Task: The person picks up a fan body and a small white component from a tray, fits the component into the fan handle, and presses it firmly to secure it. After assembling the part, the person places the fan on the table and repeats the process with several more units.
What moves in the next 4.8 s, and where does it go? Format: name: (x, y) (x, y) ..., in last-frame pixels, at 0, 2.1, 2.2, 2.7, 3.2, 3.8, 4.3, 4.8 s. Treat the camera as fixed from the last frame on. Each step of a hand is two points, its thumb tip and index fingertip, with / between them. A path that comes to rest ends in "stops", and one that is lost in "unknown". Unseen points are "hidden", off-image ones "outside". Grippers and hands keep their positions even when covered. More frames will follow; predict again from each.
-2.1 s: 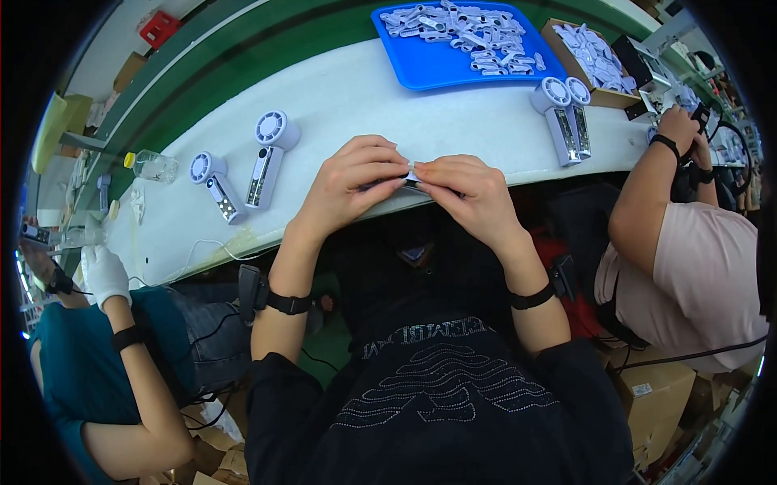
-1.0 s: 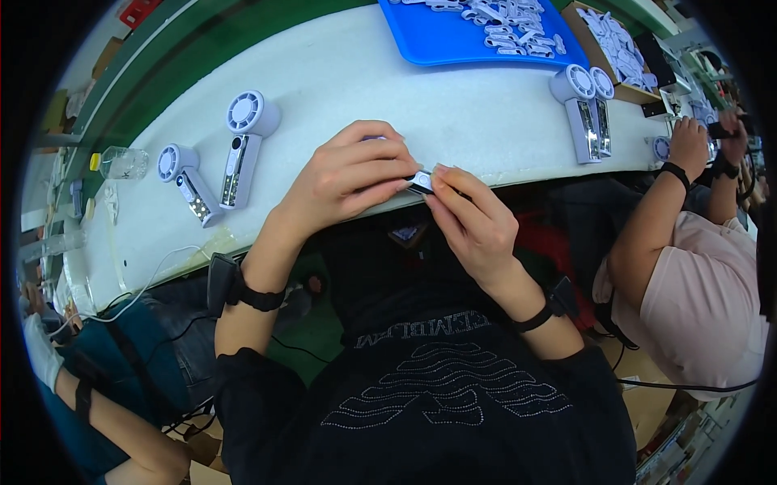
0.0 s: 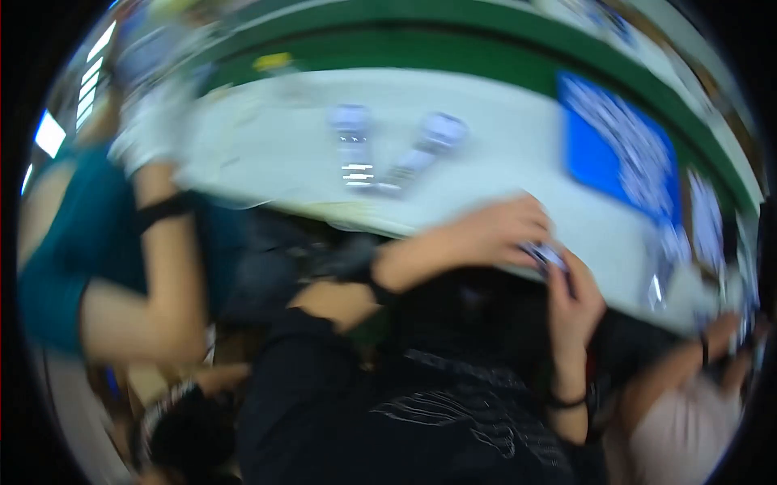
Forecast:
small white button cover: (546, 255) (561, 243) stops
left hand: (536, 267)/(551, 249) (551, 243)/(557, 234) (549, 246)/(557, 236) (542, 253)/(555, 243) (542, 254)/(558, 237) (539, 257)/(554, 242) (541, 255)/(557, 236) (544, 253)/(561, 225)

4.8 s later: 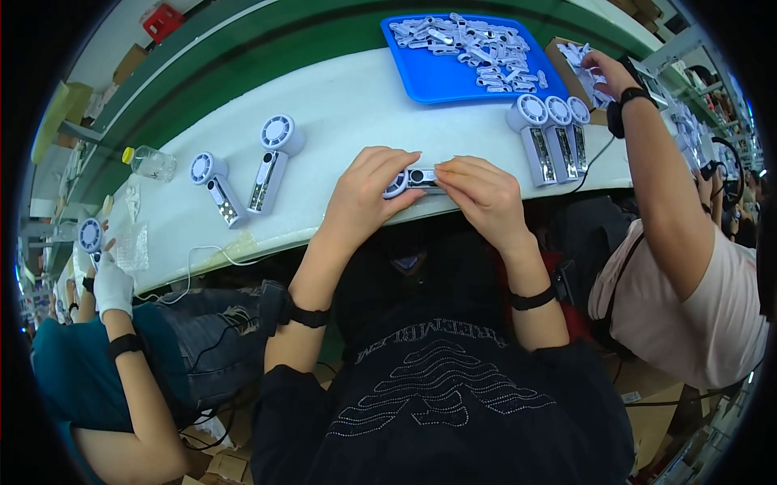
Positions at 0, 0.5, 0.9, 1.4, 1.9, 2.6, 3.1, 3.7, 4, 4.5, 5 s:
lavender handheld fan: (416, 183) (416, 190) (415, 185) (420, 191) (420, 193) (418, 193) (415, 191) (422, 192) (420, 192) (424, 211) (421, 259)
small white button cover: (424, 177) (422, 183) (425, 170) (429, 177) (425, 183) (422, 186) (424, 185) (428, 187) (425, 186) (432, 234) (439, 290)
left hand: (417, 192)/(415, 156) (417, 199)/(415, 167) (418, 189)/(420, 159) (412, 187)/(417, 174) (408, 192)/(416, 180) (403, 192)/(412, 180) (410, 196)/(413, 180) (410, 199)/(414, 181) (409, 200)/(412, 182) (402, 231)/(424, 220) (446, 291)/(439, 226)
right hand: (444, 184)/(441, 171) (434, 193)/(432, 176) (435, 177)/(434, 161) (437, 189)/(435, 171) (438, 193)/(432, 182) (441, 197)/(432, 183) (440, 198)/(438, 180) (437, 205)/(437, 184) (436, 204)/(436, 183) (437, 241)/(436, 203) (417, 299)/(421, 258)

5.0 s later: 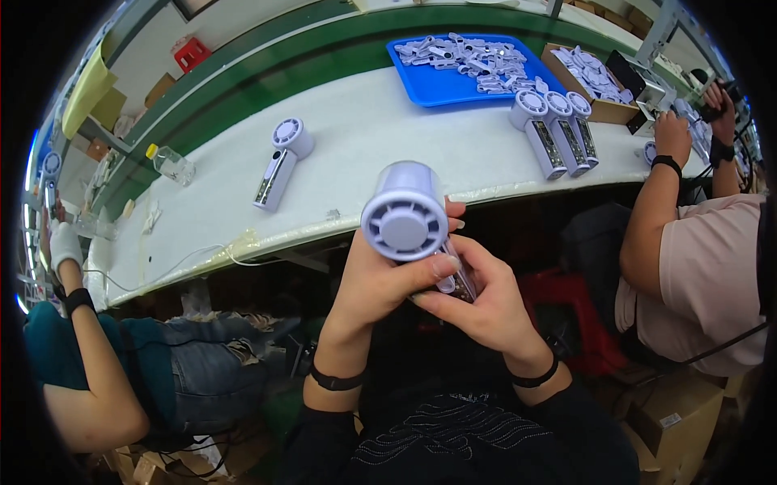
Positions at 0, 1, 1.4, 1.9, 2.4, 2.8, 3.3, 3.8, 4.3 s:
lavender handheld fan: (425, 242) (415, 251) (412, 258) (453, 251) (438, 259) (412, 263) (361, 240) (229, 177) (230, 181)
small white button cover: (447, 279) hidden hidden (452, 284) (440, 289) hidden hidden hidden (224, 182)
left hand: (452, 269)/(445, 209) (436, 283)/(463, 256) (433, 291)/(463, 264) (433, 338)/(462, 253) (451, 325)/(465, 258) (433, 294)/(455, 258) (362, 256)/(343, 208) (239, 181)/(220, 173) (298, 129)/(285, 113)
right hand: (423, 291)/(427, 247) (405, 326)/(411, 292) (401, 329)/(401, 290) (411, 304)/(427, 285) (412, 307)/(422, 286) (406, 320)/(419, 298) (354, 291)/(384, 273) (431, 62)/(433, 56) (446, 75)/(449, 77)

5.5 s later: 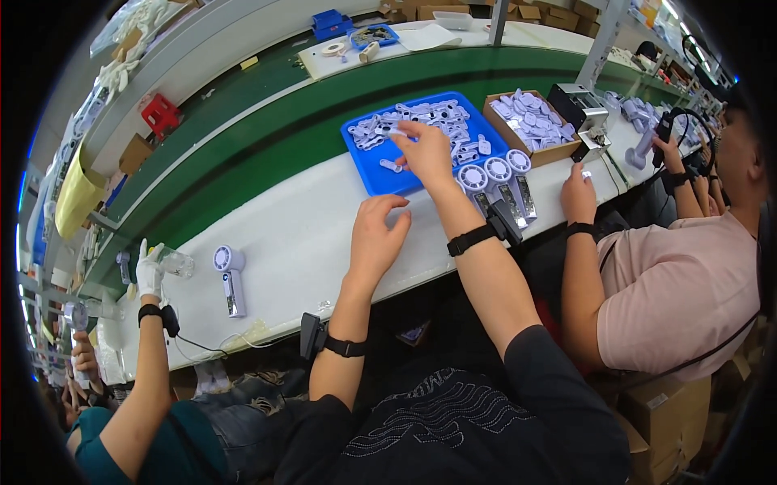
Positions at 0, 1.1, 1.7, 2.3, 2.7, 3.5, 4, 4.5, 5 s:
lavender handheld fan: hidden (364, 282) (366, 285) (367, 286) (367, 286) (368, 279) (380, 287) (348, 322) (349, 325)
small white button cover: (390, 129) (372, 272) (372, 276) (372, 279) (371, 279) (378, 277) (373, 308) (367, 348) (365, 356)
left hand: (409, 218)/(406, 204) (359, 285)/(352, 256) (363, 287)/(365, 272) (363, 288)/(365, 275) (364, 289)/(368, 276) (369, 290)/(369, 275) (365, 305)/(384, 289) (368, 341)/(369, 304) (356, 352)/(379, 313)
right hand: (395, 136)/(402, 128) (385, 281)/(382, 269) (384, 280)/(378, 271) (386, 283)/(379, 273) (386, 285)/(378, 274) (389, 287)/(383, 272) (395, 316)/(394, 298) (364, 364)/(367, 335) (361, 374)/(370, 350)

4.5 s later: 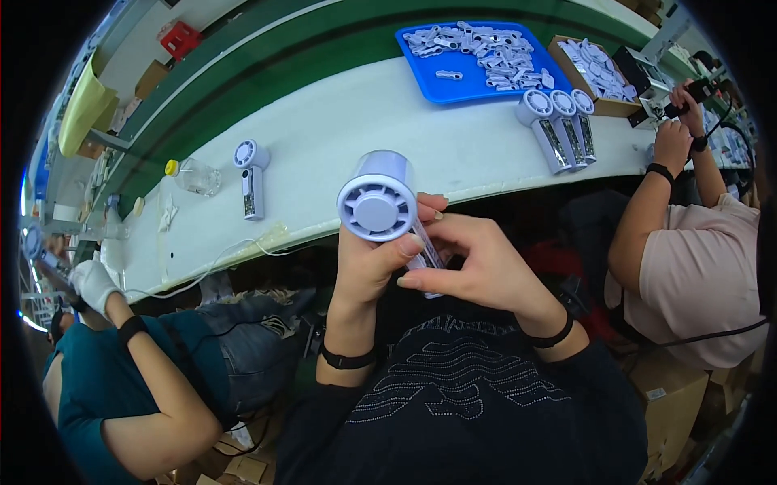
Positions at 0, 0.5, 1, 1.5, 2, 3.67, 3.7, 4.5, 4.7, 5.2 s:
lavender handheld fan: (396, 224) (396, 229) (407, 238) (412, 233) (419, 242) (403, 249) (402, 250) (417, 259) (420, 245) (405, 236)
small white button cover: (415, 258) (412, 267) hidden hidden hidden hidden hidden (433, 293) (432, 273) (423, 273)
left hand: (423, 247)/(424, 206) (408, 259)/(433, 219) (433, 269)/(448, 221) (420, 272)/(455, 228) (459, 360)/(465, 212) (424, 272)/(446, 247) (422, 274)/(445, 248) (443, 340)/(448, 233) (445, 315)/(452, 226) (416, 246)/(433, 226)
right hand: (409, 277)/(414, 245) (403, 290)/(416, 263) (413, 291)/(419, 254) (400, 288)/(411, 255) (405, 305)/(402, 268) (409, 309)/(420, 285) (408, 309)/(419, 284) (408, 310)/(414, 272) (410, 298)/(419, 272) (407, 291)/(420, 274)

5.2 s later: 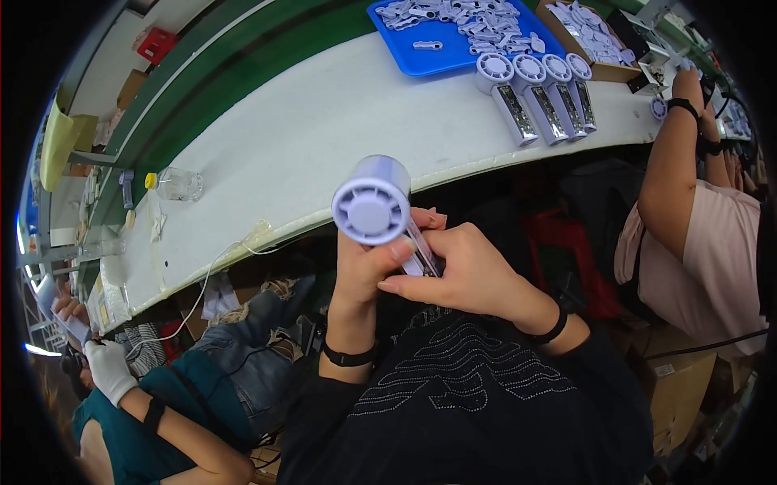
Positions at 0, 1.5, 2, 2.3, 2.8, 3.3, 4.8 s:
lavender handheld fan: (391, 224) (251, 187) hidden hidden hidden hidden hidden
lavender handheld fan: (506, 97) (506, 97) (506, 97) (506, 97) (506, 97) (506, 97) (417, 155)
left hand: (399, 239)/(420, 211) (479, 404)/(486, 392) (386, 241)/(386, 242) (385, 228)/(386, 232) (408, 219)/(410, 226) (411, 252)/(412, 258) (401, 171)/(404, 127)
right hand: (395, 283)/(410, 263) (315, 153)/(317, 150) unknown

